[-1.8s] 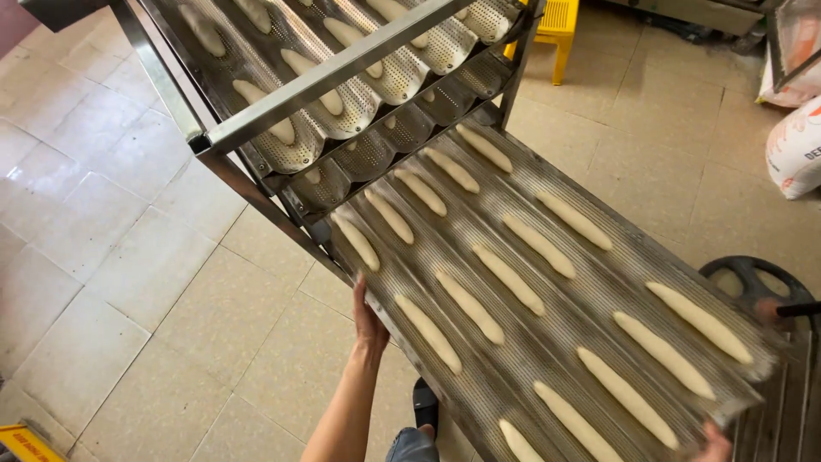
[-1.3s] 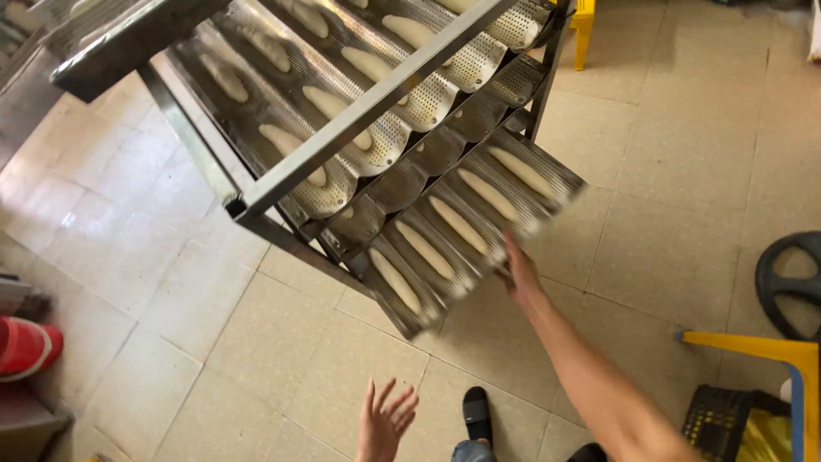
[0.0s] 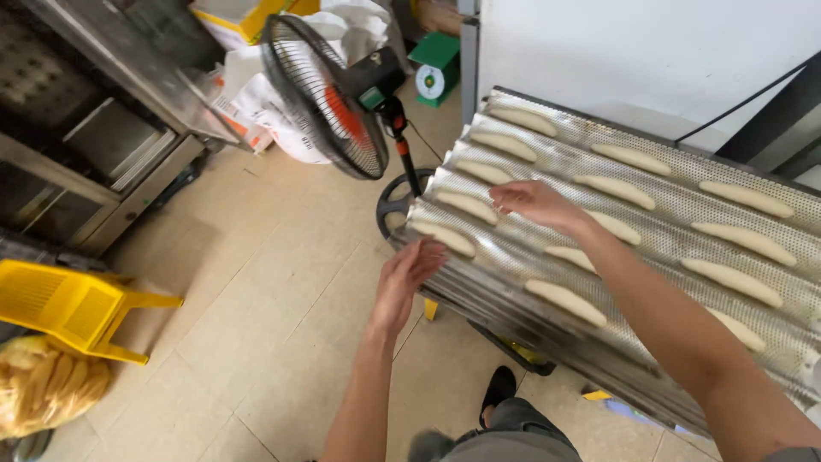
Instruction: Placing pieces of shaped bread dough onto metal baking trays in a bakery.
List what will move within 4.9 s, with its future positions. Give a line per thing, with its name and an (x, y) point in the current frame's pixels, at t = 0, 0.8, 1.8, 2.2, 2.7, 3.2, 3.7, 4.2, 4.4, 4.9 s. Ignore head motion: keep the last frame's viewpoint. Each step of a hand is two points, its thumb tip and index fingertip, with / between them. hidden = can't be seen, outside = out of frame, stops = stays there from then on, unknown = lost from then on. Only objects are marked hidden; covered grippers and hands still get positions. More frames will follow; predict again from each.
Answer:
shaped bread dough piece: (522, 121) (500, 116) (530, 115) stops
shaped bread dough piece: (484, 172) (484, 172) (484, 172) (484, 172) (484, 172) (484, 172) (484, 172) (484, 172) (475, 162) (496, 149)
left hand: (412, 243)/(433, 238) (496, 120)/(502, 126) (518, 119)/(519, 122) (498, 132)/(504, 123) (493, 129)/(497, 128) (506, 137)/(506, 140) (496, 143)/(491, 146) (474, 137)/(479, 143) (484, 154)/(486, 160) (496, 160)/(503, 159)
right hand: (495, 201)/(490, 192) (506, 146)/(506, 139) (542, 138)/(548, 128) (553, 145)/(553, 131) (490, 145)/(486, 136) (513, 160)/(516, 144) (529, 164)/(533, 153) (478, 173)/(479, 164) (478, 178)/(474, 171) (506, 163)/(509, 150)

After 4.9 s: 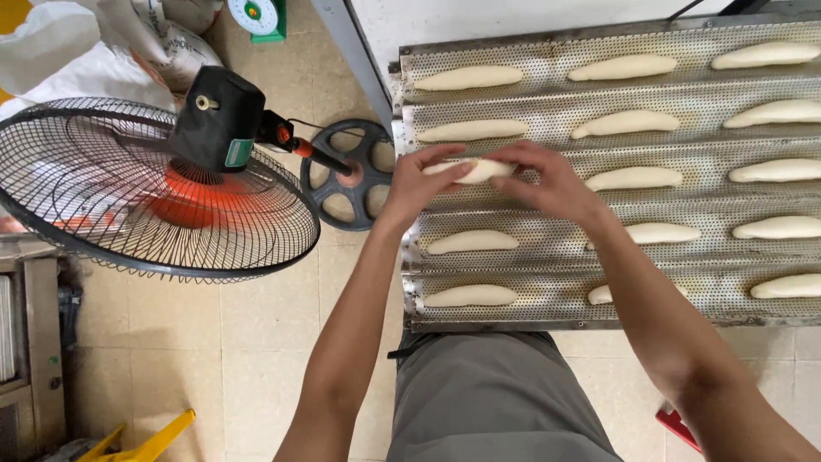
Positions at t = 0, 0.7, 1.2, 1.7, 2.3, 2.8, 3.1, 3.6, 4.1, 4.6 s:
shaped bread dough piece: (470, 169) (455, 188) (478, 187) (475, 190) (451, 187) stops
shaped bread dough piece: (472, 241) (472, 241) (472, 241) (472, 241) (433, 252) (448, 240) (462, 254) (450, 239) stops
shaped bread dough piece: (470, 296) (470, 296) (470, 296) (470, 296) (470, 296) (470, 296) (470, 296) (470, 296) (455, 302) (450, 295)
left hand: (469, 172)/(469, 157) (454, 184)/(452, 174) (440, 179)/(445, 175) (433, 190)/(419, 179) (426, 228)/(425, 221) (448, 238)/(448, 219) (432, 244)/(433, 238) (410, 257)/(398, 245) (444, 288)/(446, 287) (431, 297)/(439, 281)
right hand: (495, 184)/(484, 158) (486, 202)/(486, 187) (525, 185)/(523, 175) (527, 188)/(526, 176) (440, 258)/(429, 244) (475, 259)/(470, 230) (496, 262)/(494, 242) (472, 289)/(472, 269) (449, 328)/(439, 294) (487, 298)/(482, 276)

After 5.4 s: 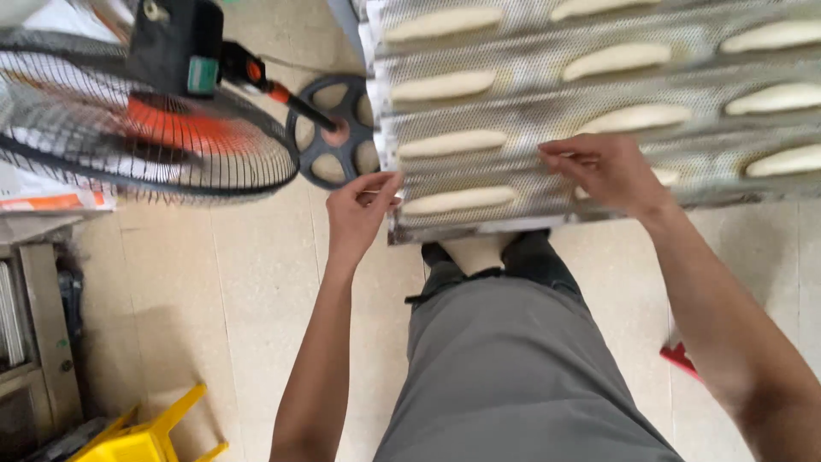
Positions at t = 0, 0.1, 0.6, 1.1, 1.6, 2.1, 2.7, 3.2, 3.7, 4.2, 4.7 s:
shaped bread dough piece: (603, 5) (603, 5) (603, 5) (603, 5) (603, 5) (603, 5) (583, 21) (602, 13) (599, 6) stops
left hand: (396, 185)/(394, 177) (403, 161)/(404, 155) outside outside outside outside (579, 21)/(559, 27) (564, 20)/(552, 25) (535, 13)/(521, 24) (593, 55)/(582, 76) (578, 56)/(571, 57)
right hand: (552, 162)/(541, 149) (563, 130)/(552, 116) outside outside outside (584, 11)/outside (598, 38)/(585, 13) (619, 25)/(613, 7) (610, 51)/(602, 35) (614, 80)/(595, 57) (627, 69)/(618, 53)

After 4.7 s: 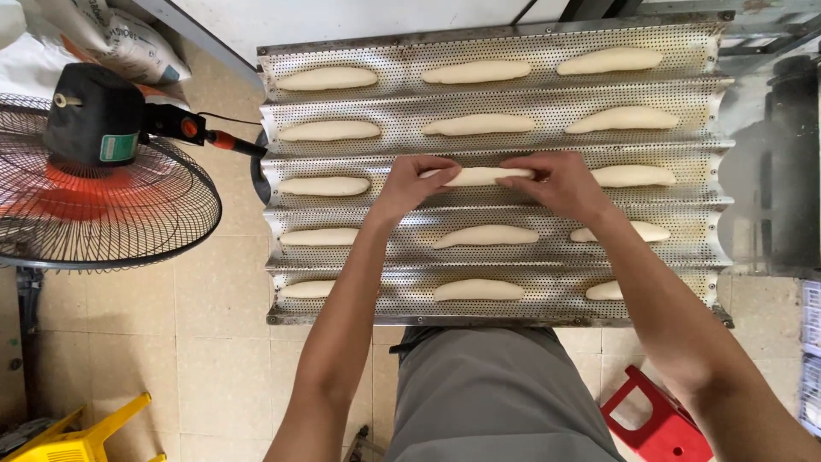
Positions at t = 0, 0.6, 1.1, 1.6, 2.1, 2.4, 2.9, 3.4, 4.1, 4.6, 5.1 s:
shaped bread dough piece: (478, 290) (478, 290) (478, 290) (478, 290) (478, 290) (478, 290) (463, 297) (458, 296) (512, 282) stops
shaped bread dough piece: (609, 60) (609, 60) (609, 60) hidden hidden hidden hidden hidden hidden (618, 42) (668, 50)
left hand: (455, 170)/(458, 164) (440, 188)/(431, 176) (481, 220)/(488, 230) (471, 233)/(474, 222) (451, 247)/(442, 231) (424, 225)/(419, 217) (460, 274)/(460, 270) (439, 280)/(444, 265) (431, 251)/(429, 239) (584, 61)/(573, 56) (650, 44)/(626, 56)
right hand: (506, 186)/(505, 165) (508, 223)/(504, 206) (493, 257)/(481, 226) (505, 251)/(502, 222) (525, 255)/(523, 230) (469, 293)/(463, 280) (471, 307)/(468, 276) (481, 291)/(479, 267) (549, 253)/(544, 235) (603, 56)/(602, 36) (662, 71)/(653, 42)

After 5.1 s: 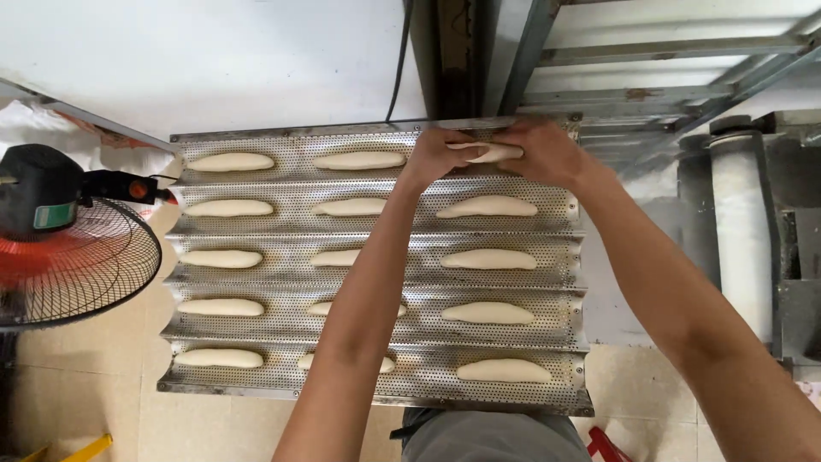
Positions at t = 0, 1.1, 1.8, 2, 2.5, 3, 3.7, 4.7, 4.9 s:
shaped bread dough piece: (488, 207) (457, 205) (498, 189) (506, 198) (498, 197) (482, 200) stops
shaped bread dough piece: (488, 259) (488, 259) (488, 259) (488, 259) (488, 259) (466, 260) (501, 248) (477, 260) (477, 260)
shaped bread dough piece: (488, 313) (488, 313) (488, 313) (488, 313) (488, 313) (488, 313) (488, 313) (440, 323) (457, 323)
left hand: (482, 143)/(476, 147) (448, 177)/(446, 169) (493, 186)/(494, 176) (486, 190)/(489, 186) (455, 191)/(445, 191) (462, 239)/(466, 242) (475, 246)/(477, 239) (439, 297)/(447, 296) (458, 319)/(454, 305)
right hand: (496, 165)/(485, 141) (466, 217)/(451, 207) (522, 205)/(515, 180) (531, 209)/(526, 188) (542, 212)/(541, 192) (466, 276)/(451, 260) (528, 258)/(527, 237) (445, 334)/(436, 316) (478, 339)/(472, 308)

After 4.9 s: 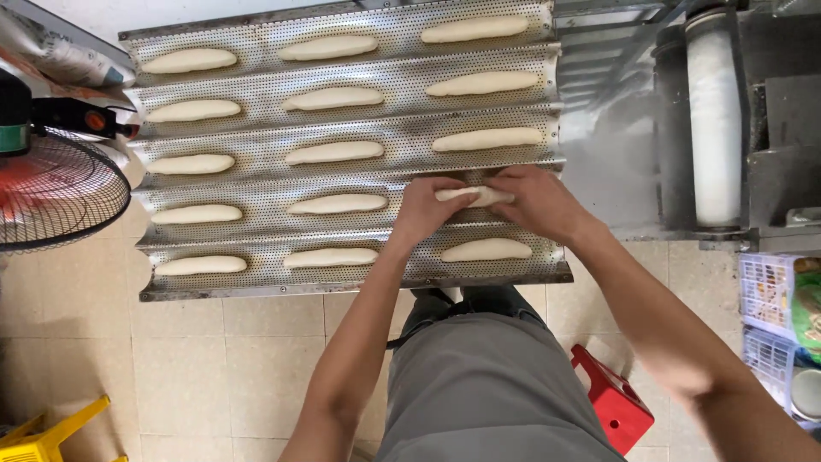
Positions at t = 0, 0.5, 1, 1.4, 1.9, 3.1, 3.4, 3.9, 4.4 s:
shaped bread dough piece: (472, 195) (497, 186) (495, 190) (486, 207) (486, 207) (486, 207) (486, 207) hidden hidden
left hand: (472, 193)/(466, 186) (473, 186)/(472, 176) (455, 194)/(444, 184) (444, 206)/(444, 196) (480, 240)/(474, 235) (442, 242)/(428, 227) (348, 283)/(354, 269) outside outside
right hand: (494, 211)/(486, 181) (523, 188)/(521, 173) (545, 193)/(542, 177) (484, 243)/(479, 227) (492, 259)/(483, 233) (527, 230)/(523, 212) (404, 244)/(393, 229) outside outside

